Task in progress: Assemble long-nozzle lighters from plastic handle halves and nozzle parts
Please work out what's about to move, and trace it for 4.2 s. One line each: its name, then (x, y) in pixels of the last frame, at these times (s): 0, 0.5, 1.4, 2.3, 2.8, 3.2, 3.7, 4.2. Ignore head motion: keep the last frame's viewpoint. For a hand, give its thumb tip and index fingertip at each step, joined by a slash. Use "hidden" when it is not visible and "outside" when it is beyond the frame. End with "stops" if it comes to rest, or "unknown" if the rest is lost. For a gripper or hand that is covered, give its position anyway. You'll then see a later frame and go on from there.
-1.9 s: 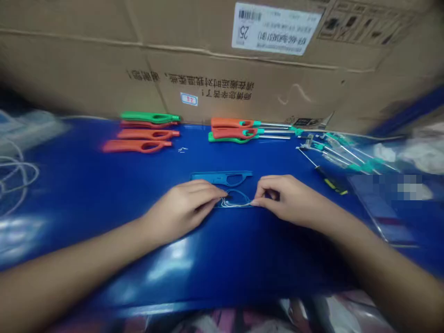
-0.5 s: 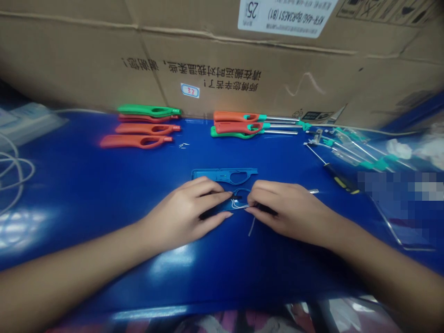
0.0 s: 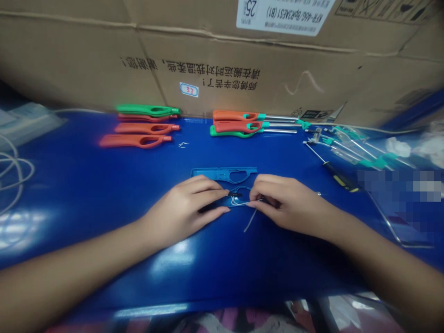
left hand: (227, 210)/(232, 194) (226, 210)/(234, 196) (226, 210)/(229, 197) (220, 213)/(235, 202) (224, 211)/(237, 207) stops
right hand: (250, 202)/(256, 206) (254, 202)/(253, 206) (253, 205)/(251, 209) (252, 209)/(252, 206) (256, 208)/(252, 208) (259, 208)/(257, 211) (260, 208)/(254, 207) (261, 204)/(257, 205)

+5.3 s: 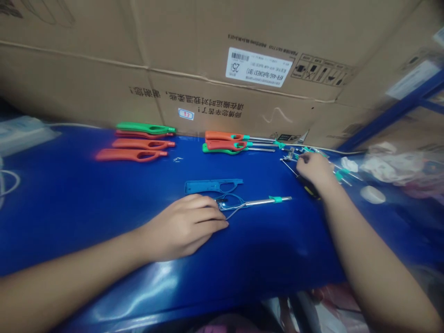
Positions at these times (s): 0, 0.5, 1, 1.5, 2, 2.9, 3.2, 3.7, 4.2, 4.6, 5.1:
green plastic trigger: hidden hidden hidden (300, 159) (300, 159) (305, 154) (265, 175) (256, 178) (234, 200) (234, 203) (231, 206)
left hand: (215, 227)/(231, 226) (215, 224)/(230, 221) (211, 218)/(226, 213) (211, 217)/(226, 212) (211, 217)/(225, 213) (212, 216)/(226, 212) (210, 210)/(225, 206) (211, 207)/(222, 198) (216, 210)/(222, 202) (218, 214)/(223, 203) (219, 217)/(224, 206)

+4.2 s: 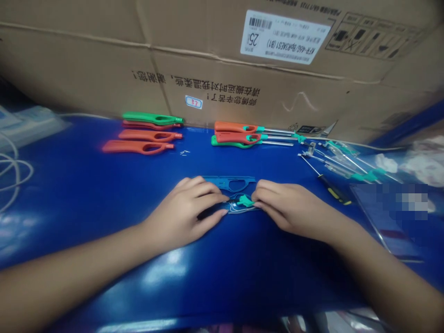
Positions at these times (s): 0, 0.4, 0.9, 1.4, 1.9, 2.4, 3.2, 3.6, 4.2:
green plastic trigger: (245, 201) (244, 203) (240, 207) (239, 209) (238, 209) (238, 209) (242, 210) (240, 209) (239, 207)
left hand: (224, 211)/(231, 203) (226, 216)/(232, 204) (227, 220)/(233, 207) (226, 221)/(232, 208) (226, 220)/(233, 207) (226, 220)/(233, 207) (226, 220)/(241, 209) (225, 219)/(240, 208) (225, 219)/(237, 214)
right hand: (259, 204)/(257, 208) (265, 204)/(258, 209) (258, 210)/(255, 217) (258, 212)/(255, 221) (259, 212)/(256, 223) (259, 213)/(255, 223) (255, 211)/(255, 215) (250, 213)/(249, 214) (255, 225)/(259, 226)

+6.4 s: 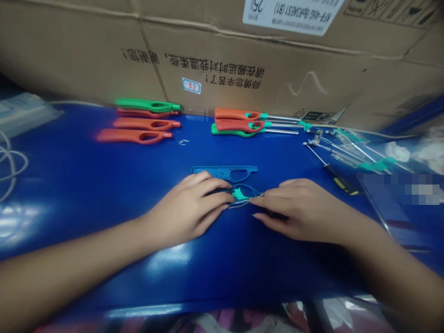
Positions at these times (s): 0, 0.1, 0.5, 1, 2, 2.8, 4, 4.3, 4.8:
clear lighter gas tank: hidden hidden hidden hidden hidden (230, 201) (227, 192) (228, 198) (228, 199)
left hand: (226, 207)/(235, 203) (226, 207)/(234, 203) (226, 207)/(234, 204) (226, 206)/(232, 203) (219, 208)/(229, 201) (230, 210)/(233, 197) (220, 194)/(228, 193) (220, 201)/(230, 199) (222, 203)/(235, 199)
right hand: (260, 216)/(252, 208) (260, 216)/(252, 208) (259, 217)/(250, 208) (267, 193)/(259, 191) unknown

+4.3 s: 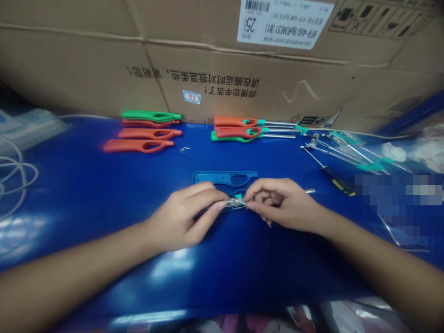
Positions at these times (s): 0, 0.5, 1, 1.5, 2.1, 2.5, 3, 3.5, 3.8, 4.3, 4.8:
left hand: (221, 205)/(231, 204) (224, 207)/(235, 203) (224, 203)/(230, 196) (224, 206)/(233, 197) (224, 203)/(232, 197) (224, 206)/(232, 198) (225, 206)/(233, 199) (224, 206)/(233, 200) (226, 206)/(234, 199) (228, 208)/(239, 198) (226, 209)/(239, 198)
right hand: (246, 206)/(247, 203) (246, 208)/(245, 206) (248, 200)/(249, 199) (253, 198)/(253, 211) (248, 205)/(250, 210) (248, 206)/(250, 211) (248, 206)/(250, 212) (248, 207)/(250, 213) (248, 205)/(250, 211) (248, 201)/(253, 209) (247, 203)/(249, 210)

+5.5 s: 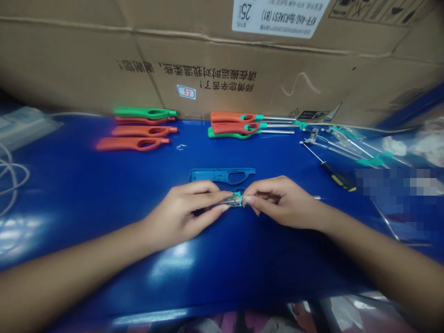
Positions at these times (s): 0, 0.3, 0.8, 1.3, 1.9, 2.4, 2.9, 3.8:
right hand: (244, 201)/(245, 210) (243, 201)/(245, 211) (244, 199)/(239, 206) (245, 197)/(245, 200) stops

